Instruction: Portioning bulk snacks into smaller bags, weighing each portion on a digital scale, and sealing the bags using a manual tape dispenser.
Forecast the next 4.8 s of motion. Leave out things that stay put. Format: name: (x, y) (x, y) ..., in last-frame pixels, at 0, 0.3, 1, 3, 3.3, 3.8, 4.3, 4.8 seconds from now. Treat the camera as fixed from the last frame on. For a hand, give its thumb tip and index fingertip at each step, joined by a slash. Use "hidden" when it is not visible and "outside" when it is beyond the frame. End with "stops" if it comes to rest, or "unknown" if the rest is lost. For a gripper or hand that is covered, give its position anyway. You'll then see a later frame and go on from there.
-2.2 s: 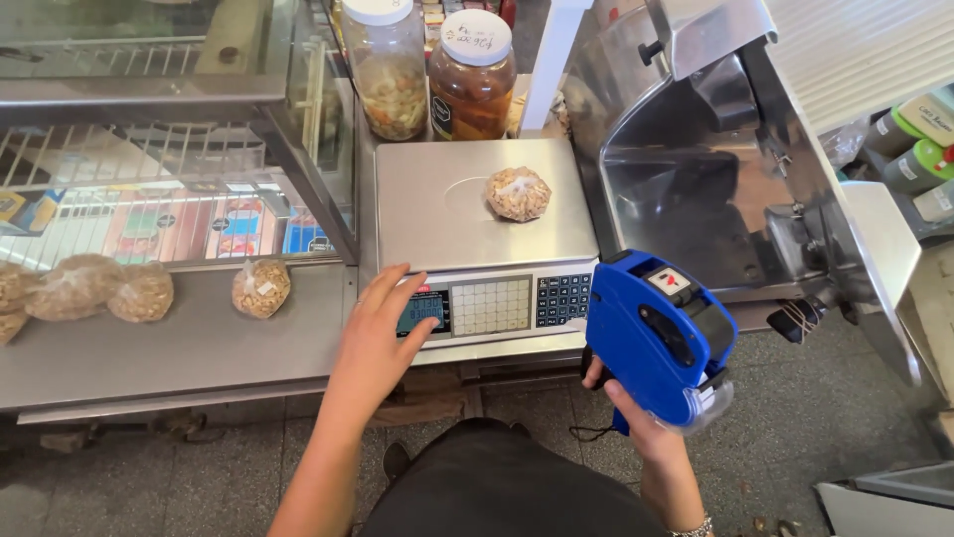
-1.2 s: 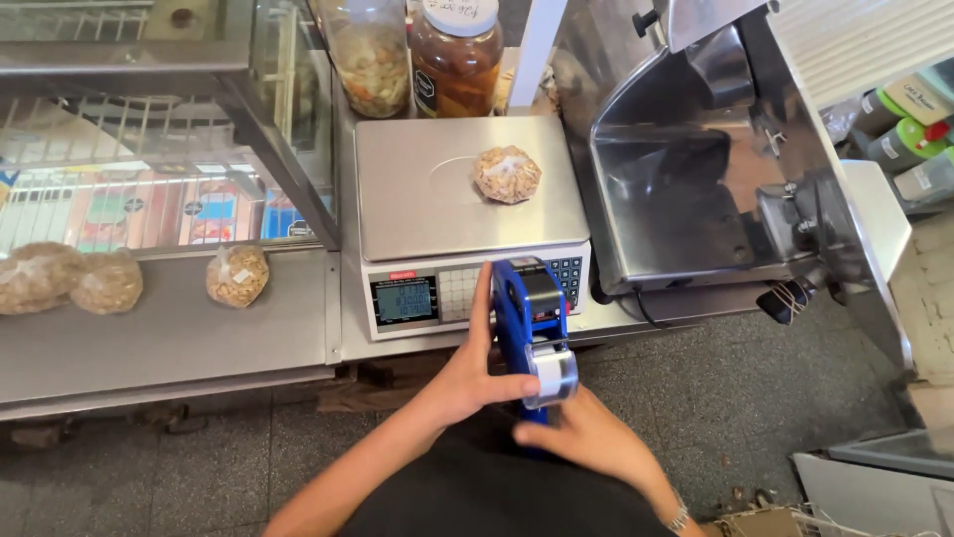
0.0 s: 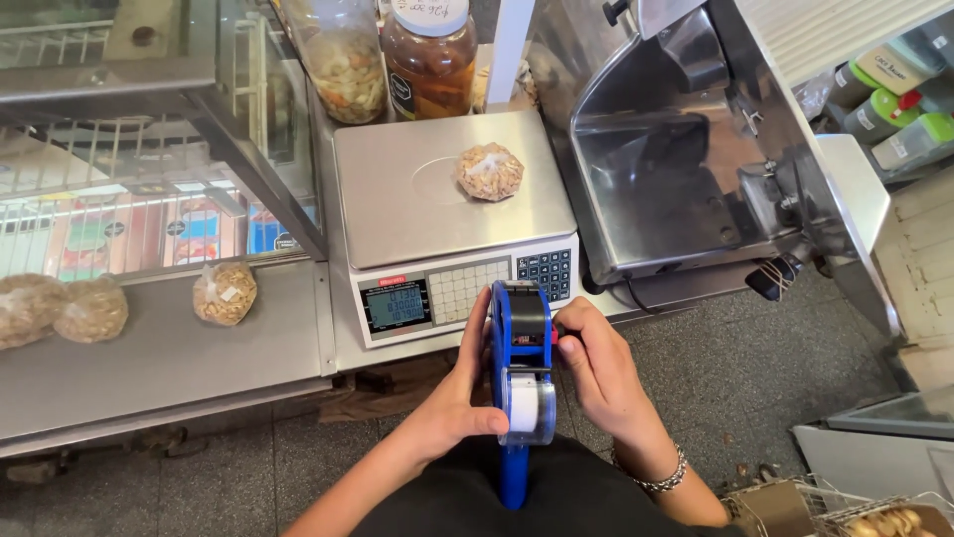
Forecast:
blue price label gun: (523, 362) (521, 359) (528, 323) (568, 340) (562, 363) (587, 384) (574, 367) (559, 348)
small knotted bag of nuts: (489, 173) (489, 173) (489, 173) (489, 173) (489, 173) (495, 176) (410, 293) (243, 306)
small knotted bag of nuts: (91, 310) (91, 310) (91, 310) (97, 312) (182, 309) (409, 190) stops
left hand: (502, 421)/(487, 289) (501, 415)/(487, 285) (538, 380)/(471, 265) (144, 311)/(72, 324) (217, 313)/(160, 307) (505, 200)/(482, 138) (423, 320)/(413, 265) (339, 342)/(318, 314)
right hand: (569, 339)/(552, 337) (565, 337)/(550, 318) (523, 425)/(528, 354) (579, 399)/(583, 406) (572, 415)/(574, 401) (596, 436)/(596, 418) unknown

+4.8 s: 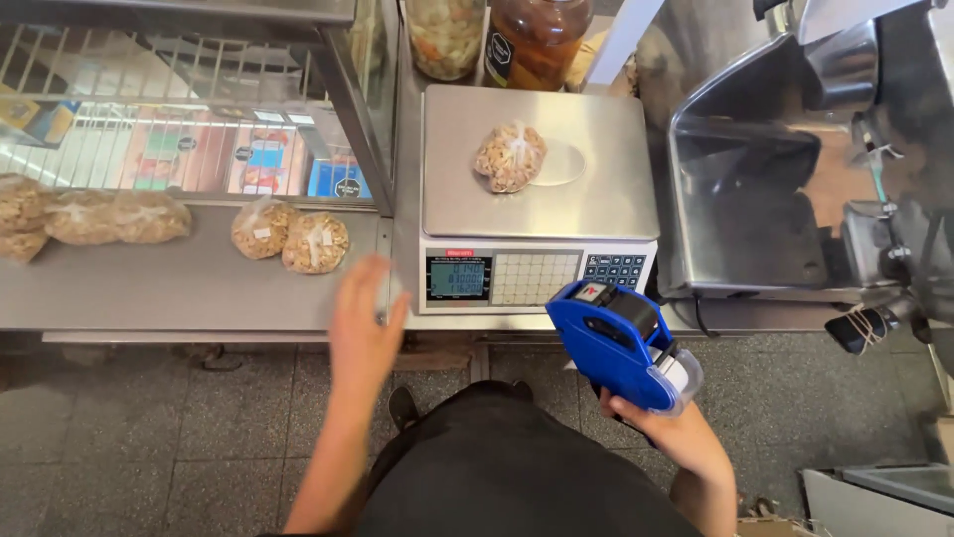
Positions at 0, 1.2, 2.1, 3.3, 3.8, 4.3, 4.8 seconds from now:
blue price label gun: (622, 346) (592, 328) (589, 329) (637, 225) (631, 302) (628, 348) (607, 369)
small knotted bag of nuts: (151, 218) (151, 218) (151, 218) (151, 218) (151, 218) (177, 223) (594, 169)
left hand: (407, 294)/(390, 262) (600, 391)/(559, 238) (606, 400)/(563, 237) (518, 136)/(508, 114) (477, 189)/(469, 163) (213, 228)/(157, 211) (595, 203)/(603, 153)
right hand: (611, 404)/(608, 398) (652, 397)/(616, 349) (653, 337)/(618, 334) (613, 288)/(616, 323) unknown

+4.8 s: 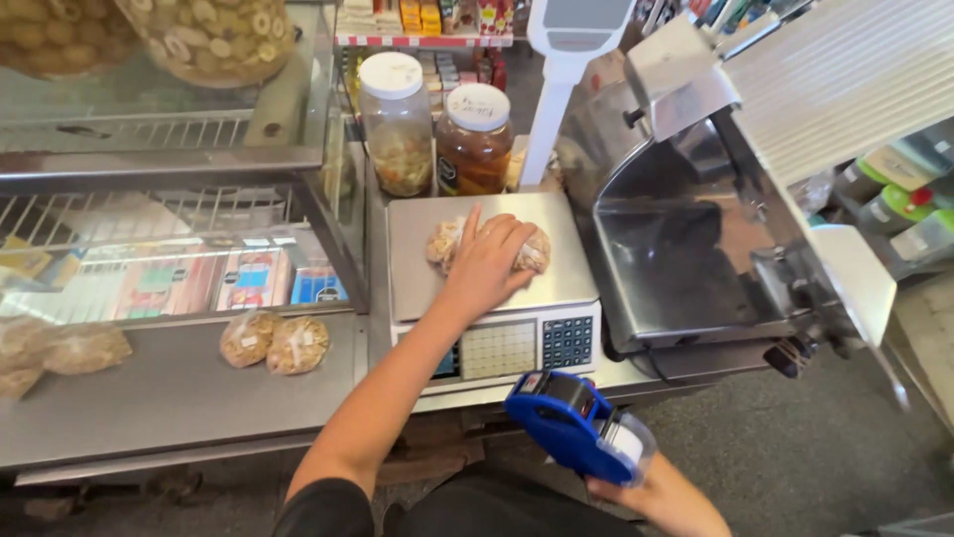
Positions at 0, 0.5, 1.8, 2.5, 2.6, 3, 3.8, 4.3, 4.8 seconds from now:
blue price label gun: (575, 427) (621, 440) (568, 441) (524, 371) (523, 379) (531, 398) (532, 402) stops
small knotted bag of nuts: (446, 243) (465, 245) (271, 318) stops
left hand: (530, 276)/(528, 236) (479, 254)/(468, 219) (357, 358)/(349, 337) (538, 428)/(488, 303) (530, 434)/(493, 310) (536, 455)/(507, 323) (538, 463)/(509, 327) (536, 463)/(508, 328) (543, 470)/(514, 330)
right hand: (589, 488)/(584, 453) (626, 497)/(624, 473) (584, 494)/(581, 464) (543, 463)/(523, 406) (582, 423)/(545, 416) (570, 371)/(561, 379) (571, 375)/(559, 380) (572, 380)/(558, 370) (572, 362)/(583, 405)

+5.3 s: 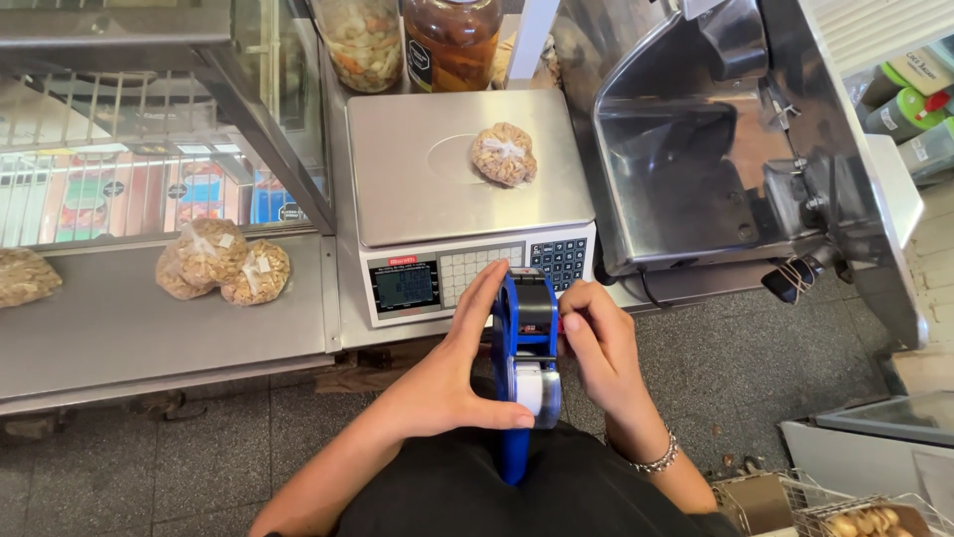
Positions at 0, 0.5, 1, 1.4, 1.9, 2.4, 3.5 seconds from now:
blue price label gun: (528, 351) (531, 352) (531, 353) (532, 355) (533, 351) (537, 354) (565, 194)
small knotted bag of nuts: (504, 155) (504, 155) (504, 155) (504, 155) (504, 155) (504, 155) (497, 174)
left hand: (533, 421)/(504, 264) (535, 424)/(508, 266) (534, 423)/(506, 266) (537, 425)/(507, 267) (541, 424)/(509, 266) (545, 426)/(515, 267) (477, 187)/(522, 141)
right hand: (569, 312)/(565, 333) (574, 299)/(585, 350) (569, 300)/(581, 350) (569, 295)/(570, 364) (575, 315)/(571, 338) (582, 316)/(577, 344) (565, 253)/(578, 273)

